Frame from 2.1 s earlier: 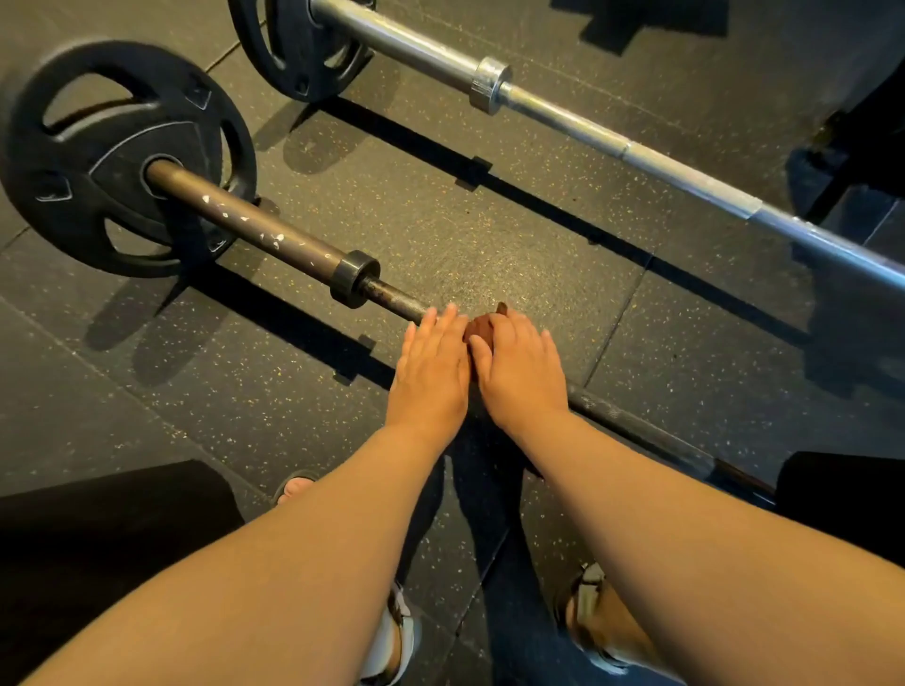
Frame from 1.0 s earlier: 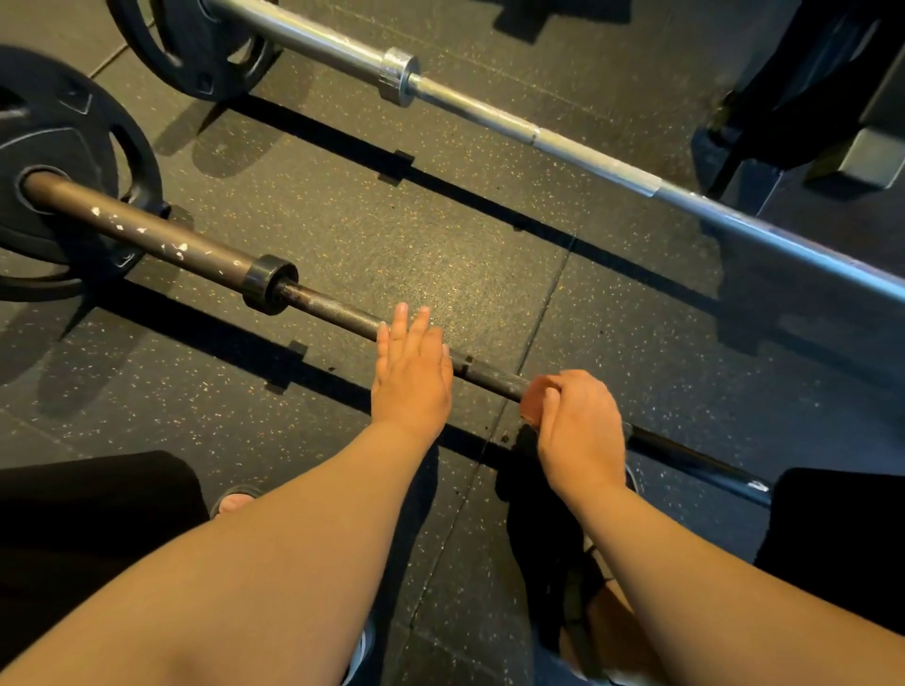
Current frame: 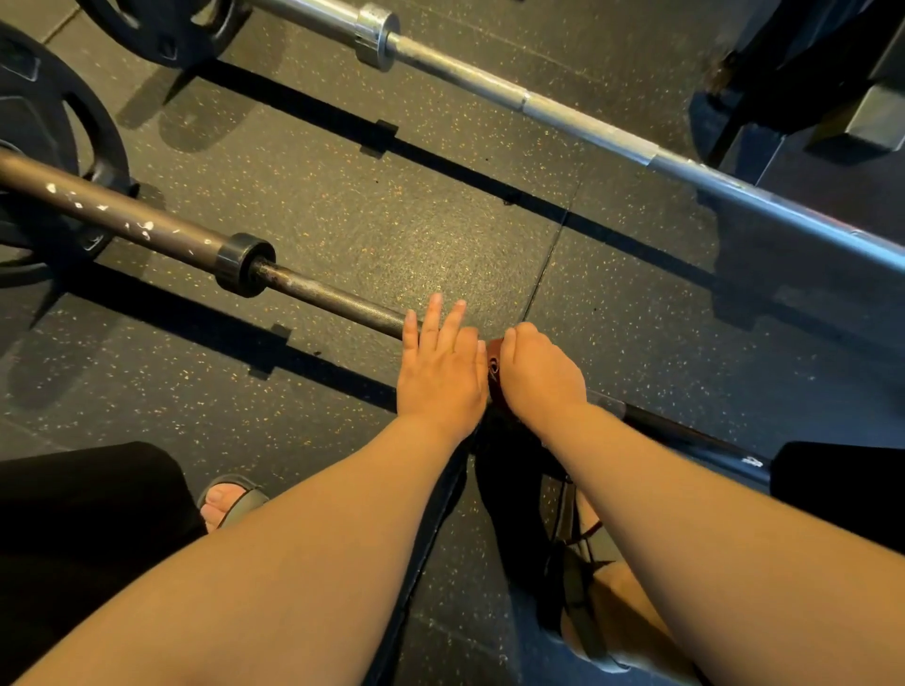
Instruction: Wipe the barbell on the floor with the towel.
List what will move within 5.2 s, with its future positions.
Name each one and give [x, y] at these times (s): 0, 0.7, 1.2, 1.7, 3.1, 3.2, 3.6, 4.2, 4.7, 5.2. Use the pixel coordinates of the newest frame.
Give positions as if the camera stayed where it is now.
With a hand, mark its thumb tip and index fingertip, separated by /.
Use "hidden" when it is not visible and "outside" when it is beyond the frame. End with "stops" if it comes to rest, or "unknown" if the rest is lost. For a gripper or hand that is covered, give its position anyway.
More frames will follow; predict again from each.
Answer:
small reddish-brown towel: [495, 368] [498, 369] [494, 367] [512, 373] [550, 387] [582, 397] [583, 400] [618, 409] [558, 391] [555, 390]
left hand: [477, 343]/[471, 334] [477, 342]/[471, 335] [473, 343]/[472, 346] [471, 356]/[474, 336] [481, 349]/[477, 339] [483, 347]/[478, 338] [482, 347]/[477, 340] [487, 357]/[487, 325] stops
right hand: [514, 332]/[514, 350] [506, 369]/[508, 368] [515, 338]/[511, 349] [522, 366]/[531, 360] [565, 386]/[549, 392] [610, 392]/[588, 403] [605, 391]/[590, 395] [644, 408]/[616, 422] [578, 385]/[568, 384] [575, 377]/[565, 393]

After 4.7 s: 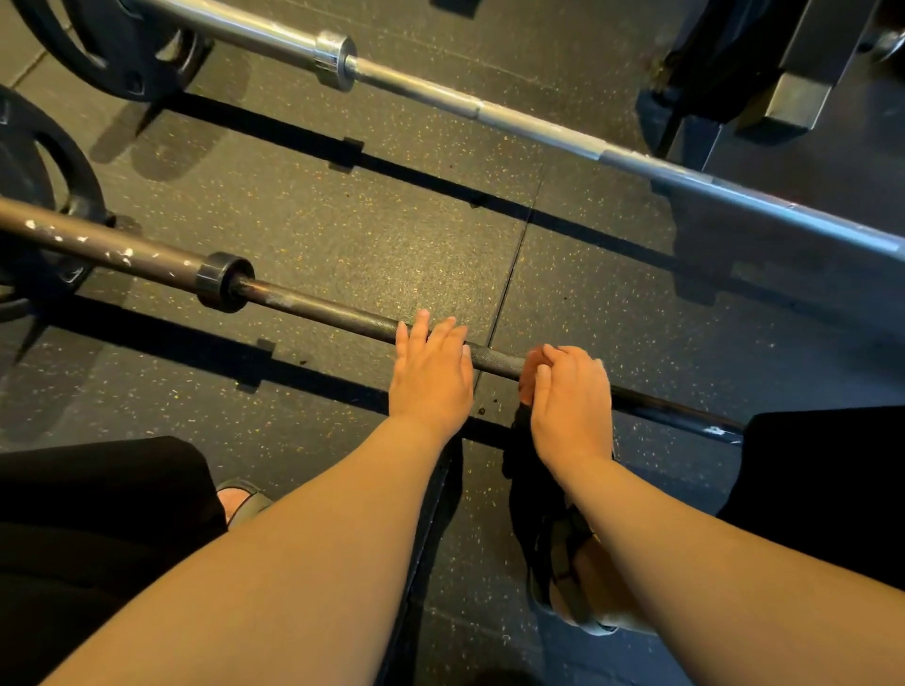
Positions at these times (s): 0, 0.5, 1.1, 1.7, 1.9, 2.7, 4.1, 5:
small reddish-brown towel: [533, 373] [529, 373] [481, 360] [495, 367] [503, 366] [564, 394] [536, 384] [513, 377]
left hand: [461, 345]/[459, 321] [462, 344]/[460, 321] [464, 345]/[462, 317] [464, 346]/[460, 313] [467, 346]/[461, 313] [470, 344]/[460, 315] [470, 344]/[461, 314] [481, 349]/[474, 317]
right hand: [549, 366]/[542, 367] [546, 359]/[540, 376] [490, 339]/[493, 354] [506, 340]/[509, 357] [512, 354]/[525, 350] [582, 375]/[569, 403] [548, 374]/[538, 371] [526, 365]/[518, 365]

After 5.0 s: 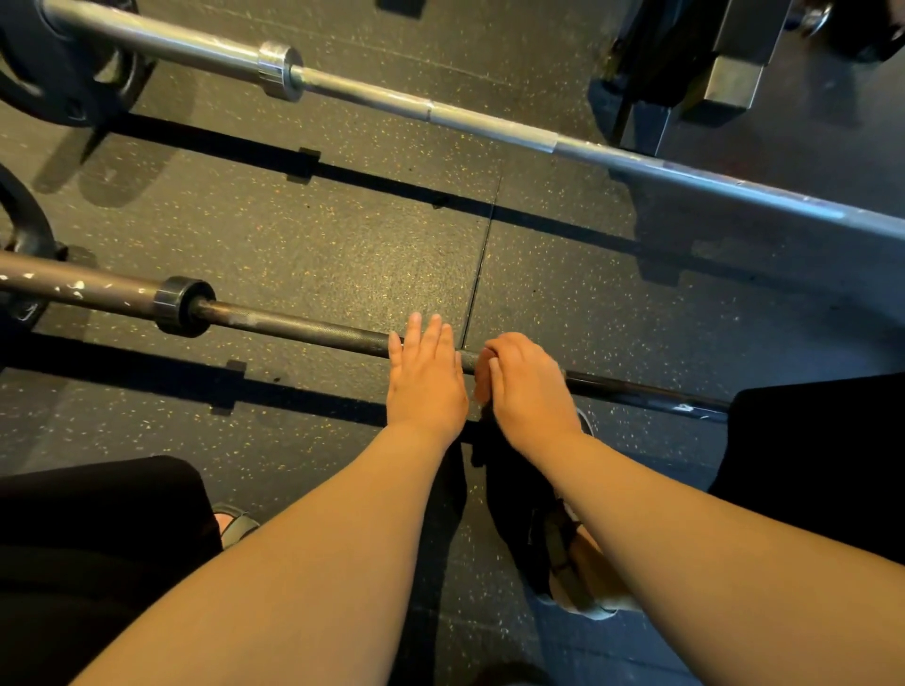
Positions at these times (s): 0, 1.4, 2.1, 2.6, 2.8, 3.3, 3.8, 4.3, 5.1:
small reddish-brown towel: [485, 375] [379, 357] [347, 344] [285, 315] [263, 306] [204, 281] [109, 303] [59, 251] [62, 260]
left hand: [450, 351]/[442, 319] [325, 326]/[325, 299] [293, 335]/[289, 302] [262, 332]/[259, 302] [235, 337]/[221, 300] [185, 317]/[196, 298] [32, 284]/[54, 291] [70, 276]/[74, 253] [47, 266]/[62, 251]
right hand: [496, 362]/[490, 363] [388, 352]/[386, 342] [358, 331]/[363, 318] [281, 328]/[298, 307] [252, 323]/[258, 307] [197, 285]/[201, 281] [108, 309]/[107, 283] [103, 320]/[67, 259] [58, 257]/[86, 238]

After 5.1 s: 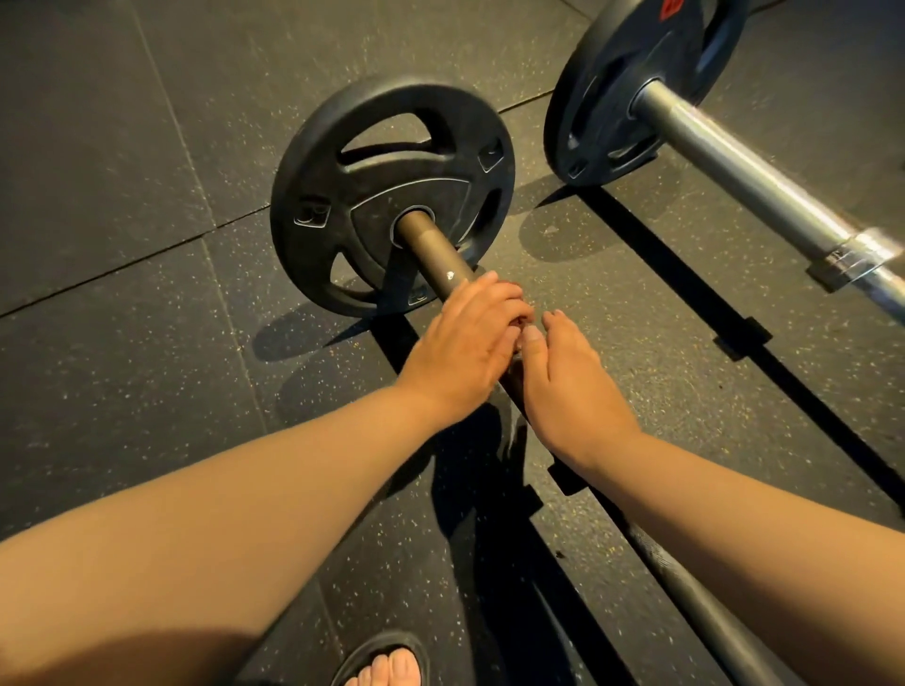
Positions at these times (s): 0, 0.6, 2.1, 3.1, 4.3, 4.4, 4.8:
small reddish-brown towel: [520, 325] [477, 269] [505, 299] [465, 255] stops
left hand: [510, 328]/[521, 313] [464, 268]/[479, 259] [488, 301]/[506, 287] [452, 278]/[468, 250] [456, 275]/[469, 252] [452, 262]/[466, 242] [454, 262]/[465, 244]
right hand: [530, 331]/[547, 312] [516, 341]/[520, 366] [517, 353]/[520, 364] [473, 312]/[481, 292] [473, 290]/[473, 296] [475, 294]/[475, 298] [480, 294]/[480, 298]

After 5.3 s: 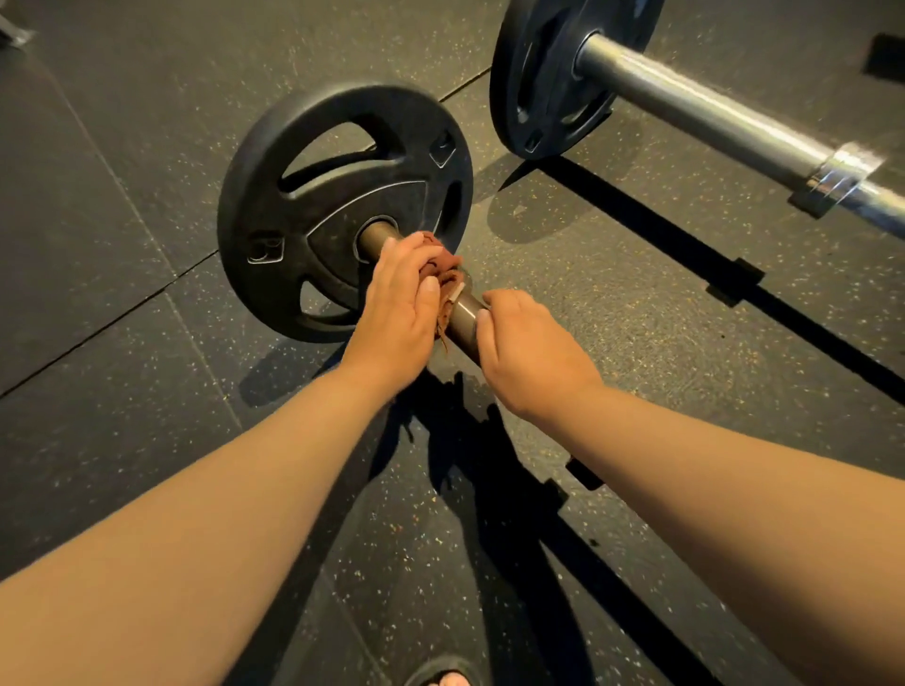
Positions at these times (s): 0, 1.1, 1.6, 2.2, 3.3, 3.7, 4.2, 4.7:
small reddish-brown towel: [444, 274] [443, 264] [470, 293] [505, 324] [498, 311] [500, 320] [504, 318] [547, 353]
left hand: [425, 280]/[442, 256] [441, 291]/[459, 267] [475, 332]/[484, 301] [496, 344]/[505, 305] [503, 336]/[505, 296] [489, 330]/[497, 293] [500, 344]/[507, 308] [533, 376]/[534, 323]
right hand: [481, 312]/[486, 319] [482, 305]/[486, 328] [483, 345]/[487, 330] [520, 344]/[513, 357] [542, 347]/[536, 352] [571, 364]/[556, 342] [577, 358]/[555, 337] [582, 367]/[553, 349]

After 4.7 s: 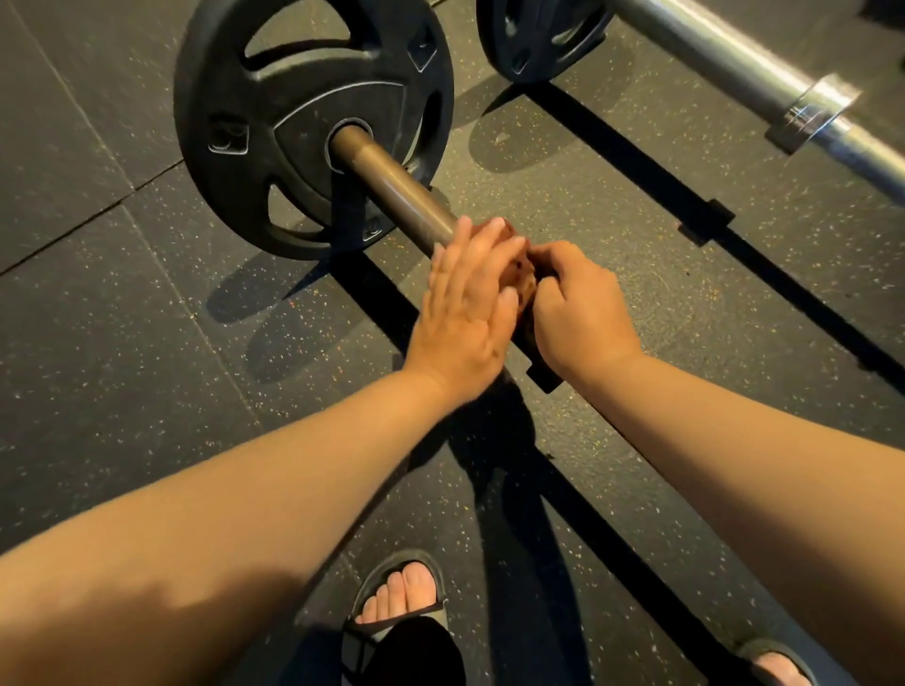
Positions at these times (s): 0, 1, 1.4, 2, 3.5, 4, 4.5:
small reddish-brown towel: [516, 269] [423, 179] [401, 162] [400, 164] [578, 313] [653, 431] hidden
left hand: [501, 290]/[505, 239] [416, 199]/[430, 176] [399, 187]/[411, 162] [418, 212]/[423, 175] [567, 326]/[573, 302] [619, 450]/[666, 389] [587, 438]/[620, 376]
right hand: [549, 282]/[522, 267] [494, 263]/[507, 304] [474, 278]/[497, 278] [482, 254]/[492, 291] [609, 347]/[593, 338] [689, 403]/[663, 381] [599, 456]/[632, 380]

